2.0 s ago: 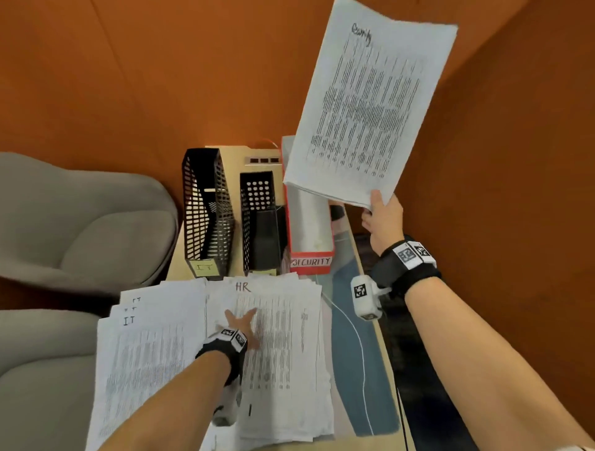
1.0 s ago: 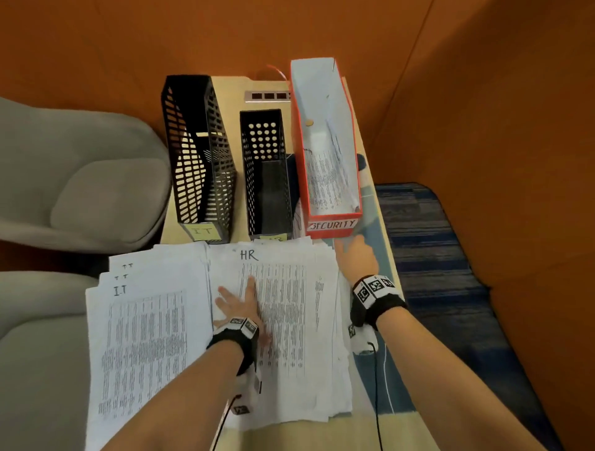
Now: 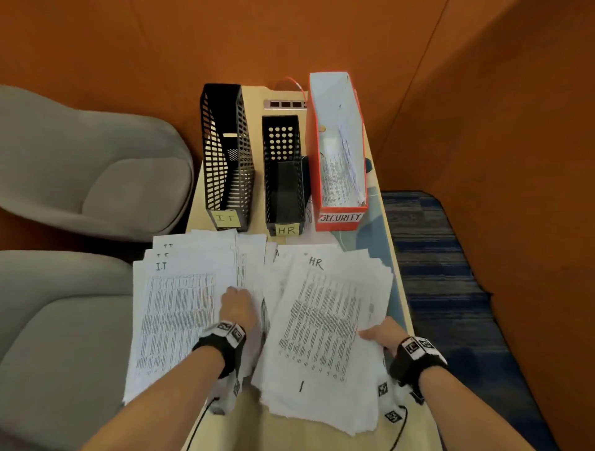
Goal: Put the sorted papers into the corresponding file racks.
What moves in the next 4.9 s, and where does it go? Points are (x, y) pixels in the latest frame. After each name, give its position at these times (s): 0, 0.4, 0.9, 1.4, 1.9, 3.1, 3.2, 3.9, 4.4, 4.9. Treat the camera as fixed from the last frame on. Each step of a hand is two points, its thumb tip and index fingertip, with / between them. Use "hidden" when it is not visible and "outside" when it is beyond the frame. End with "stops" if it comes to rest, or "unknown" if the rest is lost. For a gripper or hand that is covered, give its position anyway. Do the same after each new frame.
paper stack marked HR: (321, 330) (309, 309) (306, 305) (359, 254) (337, 277) (362, 266) (347, 293) (341, 279) (354, 187) (317, 117)
left hand: (251, 308)/(249, 299) (278, 311)/(257, 291) (268, 322)/(254, 284) (307, 258)/(301, 244) (301, 263)/(297, 250) (281, 263)/(283, 248) (275, 279)/(279, 260) (263, 270)/(271, 246) (279, 202)/(277, 195) (255, 162)/(261, 166)
right hand: (357, 333)/(359, 324) (339, 316)/(343, 301) (330, 302)/(345, 288) (393, 293)/(387, 266) (366, 289)/(365, 260) (410, 299)/(409, 276) (397, 310)/(399, 282) (399, 297)/(392, 269) (430, 163)/(427, 155) (327, 167)/(328, 160)

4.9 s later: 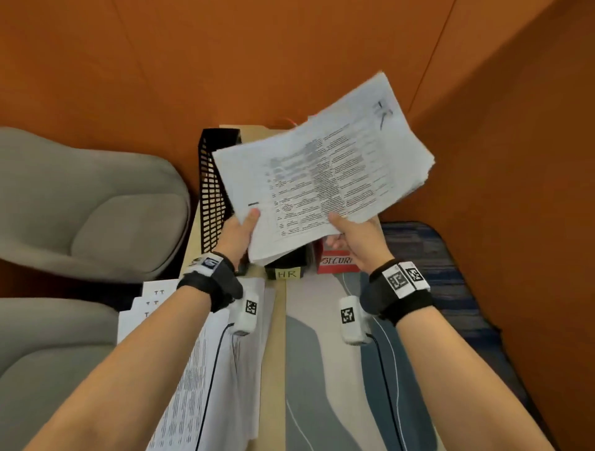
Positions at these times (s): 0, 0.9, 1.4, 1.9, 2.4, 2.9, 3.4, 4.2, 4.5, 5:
paper stack marked HR: (324, 172) (271, 198) (265, 222) stops
paper stack marked IT: (197, 372) (197, 372) (173, 379) (221, 389) outside (220, 441) (290, 385) (291, 393) (292, 363) (286, 322)
left hand: (254, 209)/(261, 211) (275, 278)/(285, 273) (128, 344)/(96, 374) (209, 367)/(180, 355) (200, 418)/(194, 396) (195, 371)/(187, 357) (240, 336)/(223, 317) (208, 377)/(212, 355) (195, 359)/(201, 341) (222, 333)/(226, 311)
right hand: (331, 215)/(332, 208) (302, 235)/(311, 237) (303, 324)/(302, 318) (253, 382)/(268, 347) (276, 429)/(281, 396) (295, 360)/(296, 331) (337, 332)/(337, 321) (359, 369)/(359, 348) (354, 358)/(353, 333) (343, 322)/(342, 316)

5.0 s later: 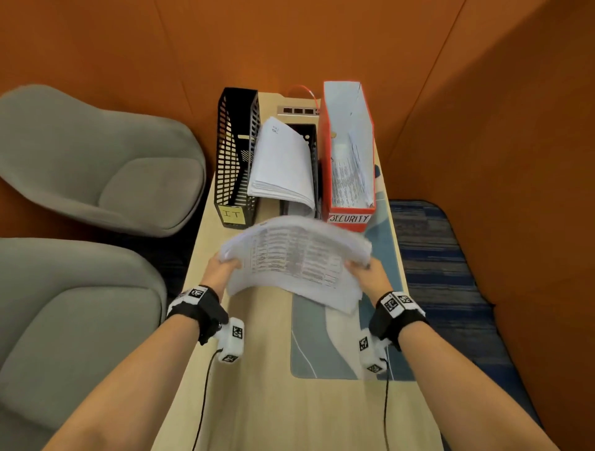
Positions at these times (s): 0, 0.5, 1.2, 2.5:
paper stack marked IT: (296, 259) (257, 136) (273, 103) (241, 164)
black mesh file rack labeled IT: (236, 158) (236, 158) (222, 152) (248, 160)
left hand: (241, 265)/(244, 250) (209, 172)/(213, 171) (224, 199)/(215, 182) (244, 212)/(237, 201)
right hand: (344, 264)/(344, 259) (321, 169)/(321, 174) (263, 154)/(262, 165) (339, 217)/(340, 220)

